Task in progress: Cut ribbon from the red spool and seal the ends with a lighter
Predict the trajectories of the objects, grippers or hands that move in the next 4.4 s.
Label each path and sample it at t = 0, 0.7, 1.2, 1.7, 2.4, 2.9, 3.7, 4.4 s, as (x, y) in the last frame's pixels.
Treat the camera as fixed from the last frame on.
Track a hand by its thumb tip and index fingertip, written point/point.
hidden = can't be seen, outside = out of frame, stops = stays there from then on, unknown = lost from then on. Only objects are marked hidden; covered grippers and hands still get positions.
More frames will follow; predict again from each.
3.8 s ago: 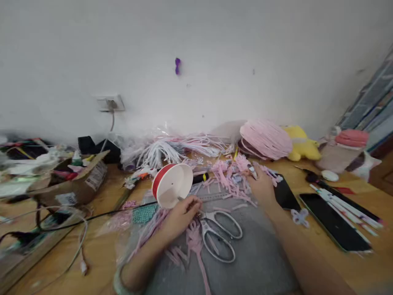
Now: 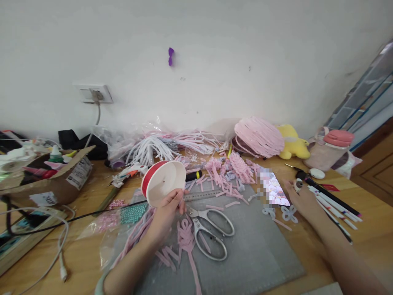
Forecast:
white patterned lighter: (298, 185) (246, 180) (221, 195) (218, 191) (271, 170) (268, 171) (239, 175) (211, 198)
short pink ribbon piece: (184, 189) (188, 189) (195, 198) (192, 196) (191, 196) (191, 196) (192, 193) (196, 196)
left hand: (185, 191)/(189, 195) (185, 193)/(188, 206) (193, 201)/(192, 214) (192, 202)/(191, 211) (192, 201)/(192, 209) (192, 201)/(192, 209) (191, 199)/(193, 202) (196, 202)/(194, 210)
right hand: (284, 182)/(283, 187) (231, 179)/(239, 192) (206, 204)/(217, 210) (221, 181)/(212, 194) (265, 180)/(269, 179) (267, 180)/(268, 179) (238, 170)/(224, 184) (209, 185)/(209, 204)

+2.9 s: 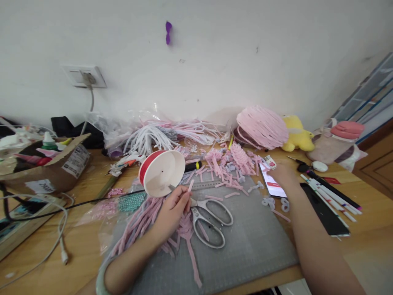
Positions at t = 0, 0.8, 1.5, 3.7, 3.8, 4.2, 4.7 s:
white patterned lighter: (270, 163) (241, 166) (210, 188) hidden (205, 187) stops
right hand: (269, 172)/(269, 171) (239, 161)/(224, 175) (208, 176)/(209, 194) unknown

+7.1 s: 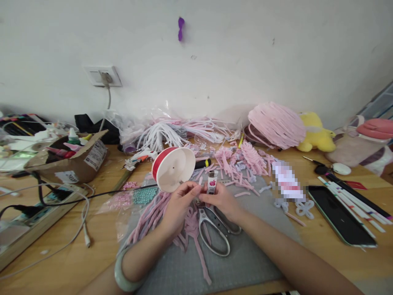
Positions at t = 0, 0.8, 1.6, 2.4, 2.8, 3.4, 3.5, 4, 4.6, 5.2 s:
left hand: (200, 187)/(199, 191) (201, 196)/(202, 193) (204, 192)/(201, 199) (205, 193)/(199, 199) (203, 192)/(199, 198) (205, 190)/(200, 196) (205, 189)/(201, 196) (205, 187)/(203, 194) stops
right hand: (199, 195)/(203, 193) (207, 197)/(211, 193) unknown

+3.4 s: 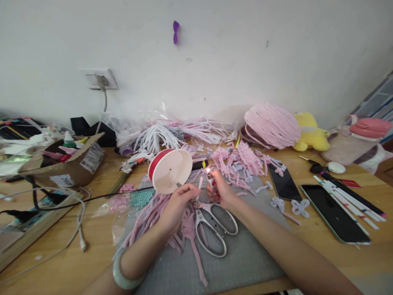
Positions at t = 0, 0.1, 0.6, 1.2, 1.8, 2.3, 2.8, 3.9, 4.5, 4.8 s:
short pink ribbon piece: (201, 184) (200, 183) (201, 182) (201, 182) (200, 181) (197, 181) (196, 180) (195, 179) (165, 229) hidden
left hand: (200, 191)/(196, 197) (201, 190)/(197, 197) (201, 188)/(199, 195) (201, 188)/(198, 195) (201, 187)/(199, 193) (198, 187)/(195, 193) (196, 187)/(194, 192) (196, 186)/(195, 194) (163, 236)/(169, 243) (161, 231)/(169, 239)

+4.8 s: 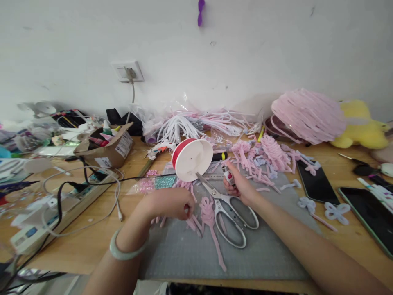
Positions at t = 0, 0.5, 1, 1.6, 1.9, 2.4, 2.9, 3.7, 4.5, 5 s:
white patterned lighter: (228, 175) (256, 159) (267, 154) (232, 173) (230, 175) (236, 166) (233, 170) (237, 175) (234, 177) (232, 178)
short pink ribbon piece: hidden (204, 209) (213, 189) (213, 176) (212, 177) (209, 169) (210, 169) (214, 169) (220, 172) (219, 169)
left hand: (182, 215)/(190, 223) (204, 222)/(211, 218) (217, 194)/(215, 199) (221, 185)/(219, 197) (218, 181)/(219, 190) (211, 172)/(214, 181) (210, 171)/(210, 184) (214, 174)/(214, 184) (218, 179)/(215, 192) (217, 176)/(216, 188)
right hand: (226, 162)/(227, 183) (249, 168)/(256, 168) (260, 162)/(262, 162) (220, 183)/(223, 181) (218, 183)/(222, 184) (233, 168)/(228, 167) (235, 164)/(229, 177) (240, 163)/(230, 177) (232, 165)/(232, 185) (230, 167)/(230, 185)

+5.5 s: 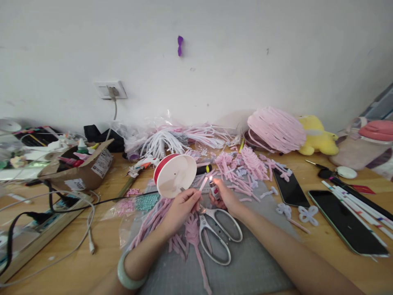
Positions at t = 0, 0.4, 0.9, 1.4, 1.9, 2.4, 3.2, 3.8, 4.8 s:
left hand: (202, 191)/(201, 202) (202, 192)/(202, 203) (201, 192)/(196, 205) (204, 195)/(195, 206) (202, 192)/(199, 205) (200, 191)/(201, 203) (201, 193)/(202, 204) (201, 193)/(202, 204) (196, 190)/(195, 192)

